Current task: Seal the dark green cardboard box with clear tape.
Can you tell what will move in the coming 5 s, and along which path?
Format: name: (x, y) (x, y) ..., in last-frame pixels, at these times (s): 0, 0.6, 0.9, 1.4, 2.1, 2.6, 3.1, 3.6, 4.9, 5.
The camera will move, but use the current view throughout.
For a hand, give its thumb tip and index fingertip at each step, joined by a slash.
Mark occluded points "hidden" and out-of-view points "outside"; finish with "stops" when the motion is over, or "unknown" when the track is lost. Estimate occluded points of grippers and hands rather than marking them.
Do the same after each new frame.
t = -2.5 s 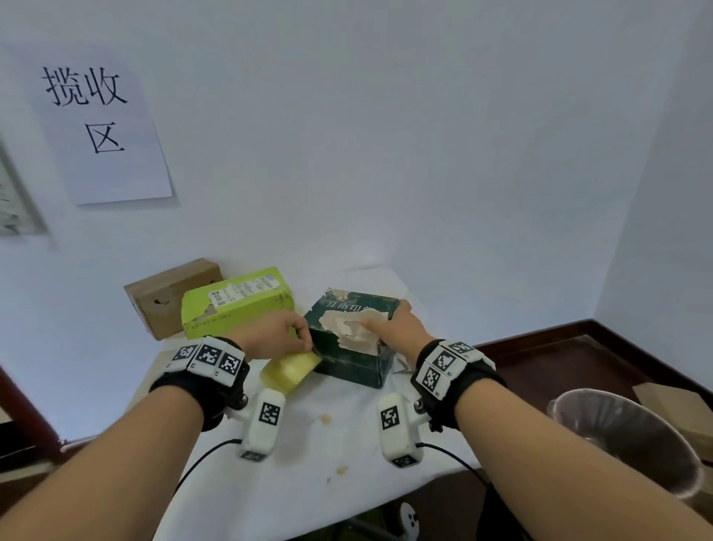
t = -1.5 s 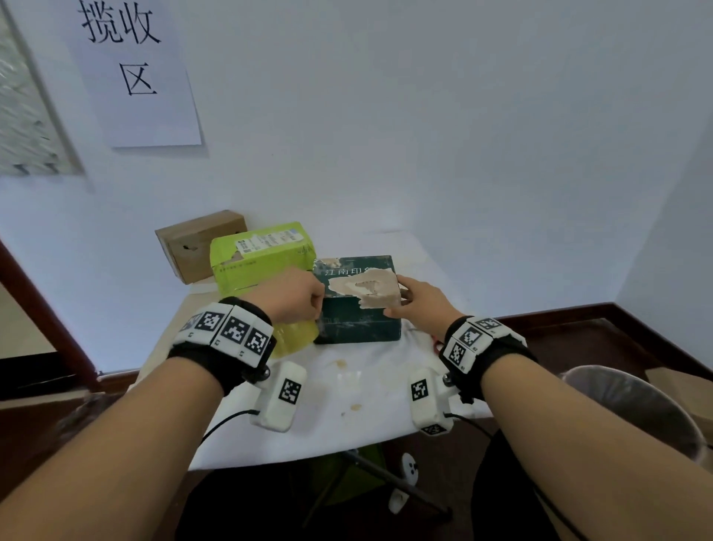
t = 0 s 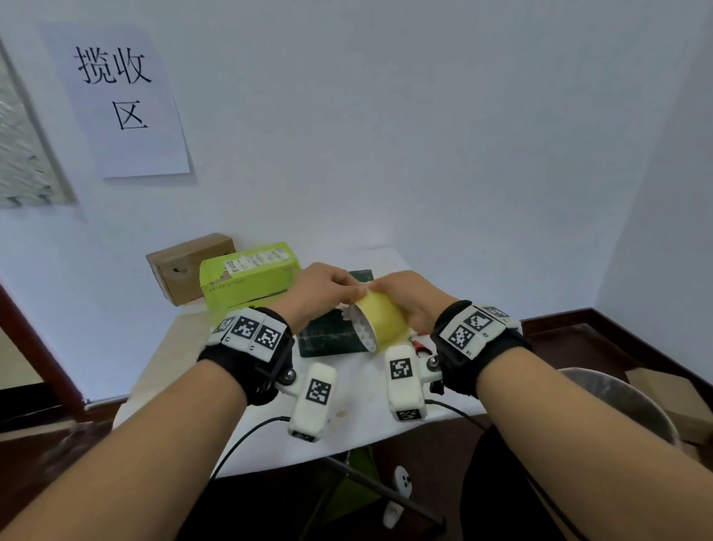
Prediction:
dark green cardboard box: (332, 323) (338, 312) (339, 315) (336, 318) (355, 323) (355, 323) (355, 323) (355, 323) (352, 304) (351, 303)
yellowish roll of clear tape: (378, 321) (398, 335) (390, 341) (395, 342) (405, 324) (405, 317) (401, 325) (396, 336) (391, 346) (389, 344)
left hand: (367, 290)/(364, 294) (340, 289)/(334, 285) (334, 322)/(337, 295) (354, 315)/(357, 296) (369, 273)/(370, 280) (391, 283)/(384, 289) (383, 290)/(378, 296) (373, 270)/(368, 273) (352, 267)/(345, 273) (352, 269)/(344, 275)
right hand: (369, 287)/(368, 293) (388, 299)/(387, 309) (378, 307)/(380, 313) (383, 307)/(384, 312) (398, 283)/(391, 288) (399, 274)/(391, 280) (389, 297)/(393, 303) (377, 297)/(392, 313) (378, 312)/(391, 324) (373, 310)/(389, 323)

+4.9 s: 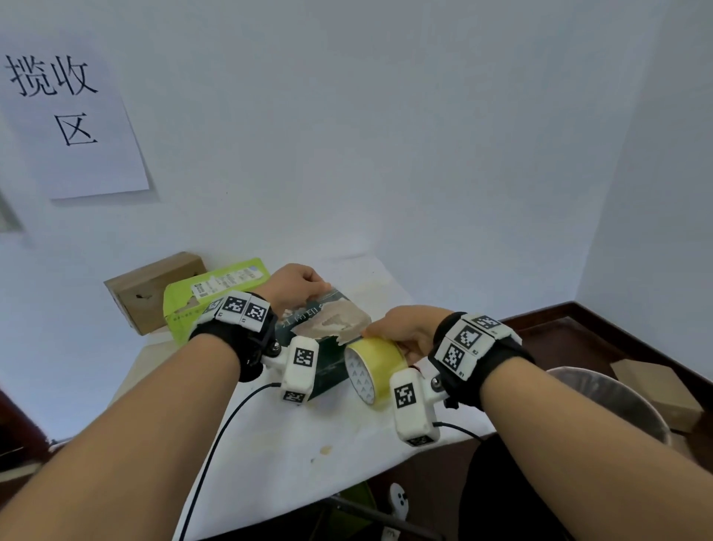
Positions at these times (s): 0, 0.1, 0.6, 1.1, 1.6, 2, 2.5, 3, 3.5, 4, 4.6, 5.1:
dark green cardboard box: (328, 335) (327, 334) (328, 331) (329, 329) (330, 328) (323, 337) (322, 342) (313, 346) (317, 352) (320, 350) stops
yellowish roll of clear tape: (375, 370) (373, 368) (369, 357) (366, 363) (368, 364) (369, 366) (369, 367) (365, 372) (373, 394) (375, 405) stops
left hand: (329, 285)/(321, 293) (329, 287)/(321, 294) (326, 288)/(319, 297) (326, 294)/(319, 299) (322, 296)/(310, 294) (312, 304)/(334, 305) (324, 315)/(338, 305) (331, 349)/(342, 314) (330, 346)/(343, 316) (343, 350)/(344, 321) (338, 346)/(345, 319) (353, 324)/(344, 333)
right hand: (359, 334)/(374, 346) (354, 333)/(372, 345) (355, 324)/(371, 336) (354, 327)/(368, 340) (351, 326)/(369, 341) (354, 326)/(371, 340) (353, 326)/(368, 337) (345, 333)/(357, 349) (361, 344)/(355, 361) (359, 356)/(359, 377) (363, 352)/(355, 373) (366, 360)/(359, 379)

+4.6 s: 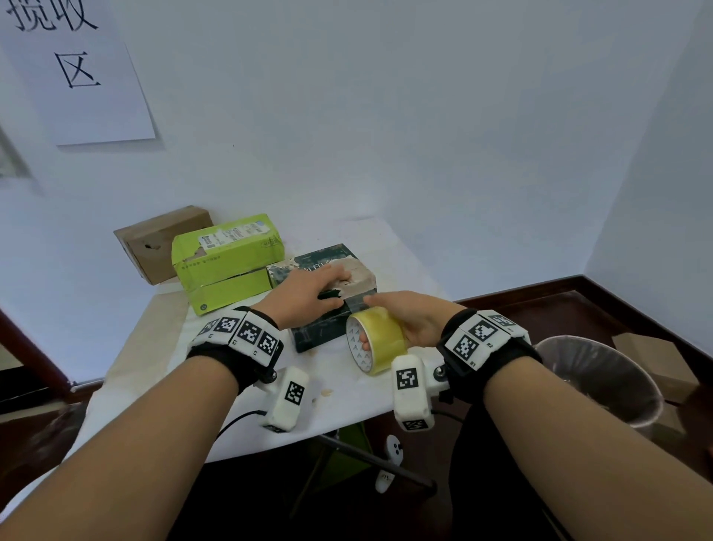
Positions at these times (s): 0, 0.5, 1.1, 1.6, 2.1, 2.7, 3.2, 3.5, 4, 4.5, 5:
dark green cardboard box: (324, 294) (327, 295) (326, 292) (323, 291) (324, 290) (323, 292) (330, 280) (330, 280) (330, 271) stops
yellowish roll of clear tape: (377, 340) (376, 344) (372, 344) (369, 335) (353, 326) (353, 326) (353, 326) (353, 326) (338, 321) (332, 323) (329, 324)
red-handled scissors: hidden hidden hidden hidden (405, 319) (412, 317) (362, 233) (351, 242) (339, 247) (341, 254) (343, 253)
left hand: (342, 299)/(349, 274) (357, 278)/(348, 287) (361, 283)/(344, 281) (362, 292)/(343, 280) (361, 289)/(343, 280) (357, 293)/(344, 277) (347, 293)/(351, 272) (336, 278)/(342, 267) (338, 287)/(342, 302) (347, 302)/(351, 313) (344, 303)/(347, 316)
right hand: (366, 304)/(357, 323) (369, 312)/(361, 329) (362, 311)/(355, 330) (367, 287)/(375, 317) (407, 319)/(405, 307) (419, 321)/(428, 313) (366, 249)/(363, 235) (355, 256)/(352, 238) (344, 261)/(341, 246) (344, 266)/(344, 250) (348, 263)/(348, 253)

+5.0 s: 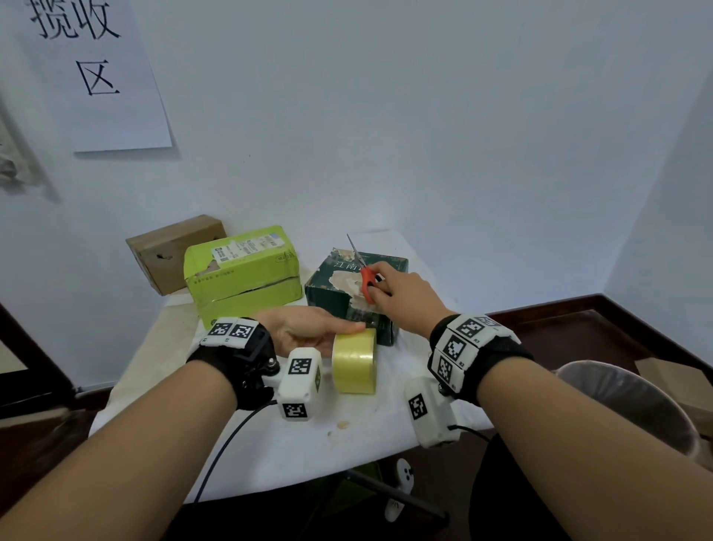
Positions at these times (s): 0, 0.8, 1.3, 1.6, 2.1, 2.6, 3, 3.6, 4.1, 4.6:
yellowish roll of clear tape: (354, 360) (349, 361) (345, 370) stops
red-handled scissors: (364, 274) (356, 291) (355, 290) (354, 288) (375, 260) (410, 329) (403, 328) (397, 322) (391, 319) (384, 321)
left hand: (364, 327)/(365, 340) (362, 321)/(364, 338) (364, 325)/(357, 341) (359, 335)/(351, 350) (358, 329)/(359, 336) stops
right hand: (368, 284)/(367, 273) (364, 294)/(355, 276) (364, 295)/(358, 280) (363, 296)/(356, 278) (378, 277)/(374, 262) (393, 338)/(407, 351) (389, 344)/(399, 352) (389, 332)/(393, 339) (380, 329)/(391, 336) (376, 331)/(390, 335)

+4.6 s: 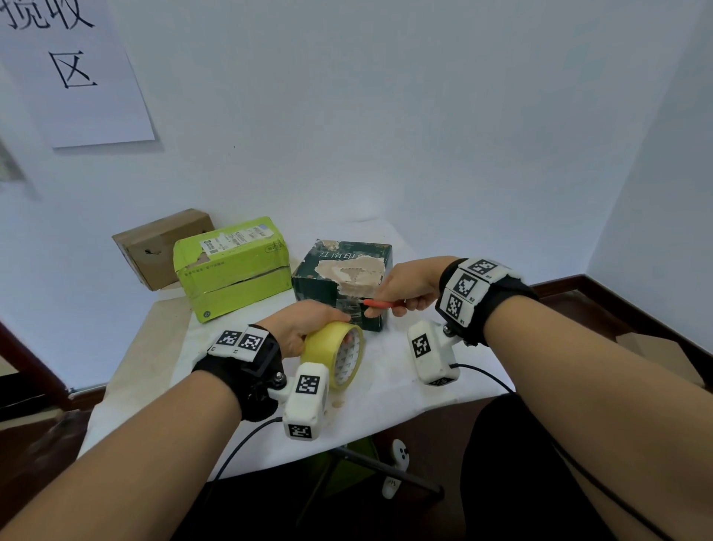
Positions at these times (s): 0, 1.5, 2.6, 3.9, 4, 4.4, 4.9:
yellowish roll of clear tape: (335, 356) (254, 333) (253, 345) stops
red-handled scissors: (373, 302) (405, 311) (397, 314) stops
left hand: (352, 320)/(349, 325) (272, 305)/(278, 304) (329, 269)/(337, 260) (344, 289)/(346, 281) (343, 292)/(345, 279) (357, 297)/(348, 280) (350, 276)/(344, 270)
right hand: (366, 313)/(380, 318) (407, 320)/(411, 322) (361, 256)/(355, 260) (346, 287)/(358, 274) (349, 287)/(357, 274) (370, 293)/(355, 273) (401, 261)/(403, 262)

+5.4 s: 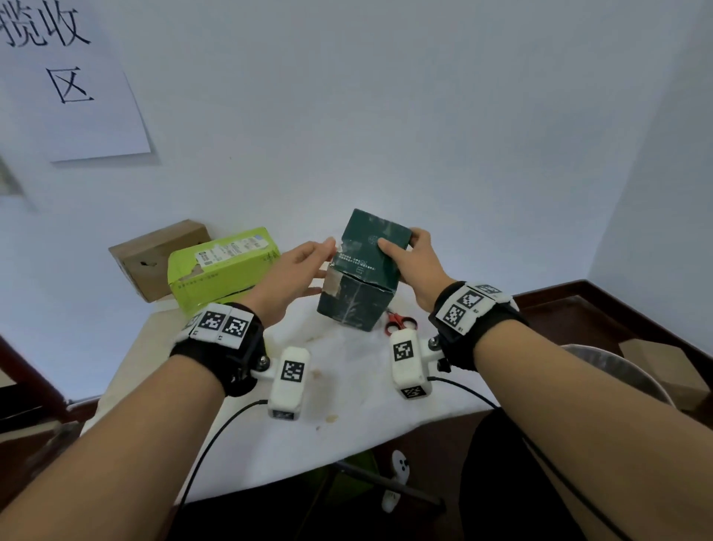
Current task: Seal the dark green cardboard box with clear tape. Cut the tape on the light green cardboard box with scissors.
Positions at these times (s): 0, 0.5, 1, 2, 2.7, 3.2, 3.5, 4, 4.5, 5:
dark green cardboard box: (363, 269) (347, 273) (331, 277) (360, 245) (332, 231) (319, 236) (320, 235) (326, 227) (332, 228) (332, 228)
light green cardboard box: (223, 271) (223, 271) (223, 271) (223, 271) (226, 267) (224, 268) (226, 268) (225, 267) (224, 264) (250, 188)
left hand: (332, 242)/(340, 255) (326, 270)/(317, 270) (304, 259)/(296, 277) (307, 217)/(314, 202) (224, 277)/(223, 249) (222, 278)/(221, 250) (223, 278)/(222, 250) (224, 277)/(224, 251) (220, 263)/(215, 246) (217, 196)/(230, 202)
right hand: (379, 240)/(401, 234) (352, 242)/(374, 230) (329, 250)/(355, 229) (364, 212)/(375, 238) (342, 209)/(342, 231) (334, 243)/(333, 238) (323, 248)/(318, 229) (322, 238)/(319, 222) (307, 242)/(298, 237) (323, 174)/(331, 192)

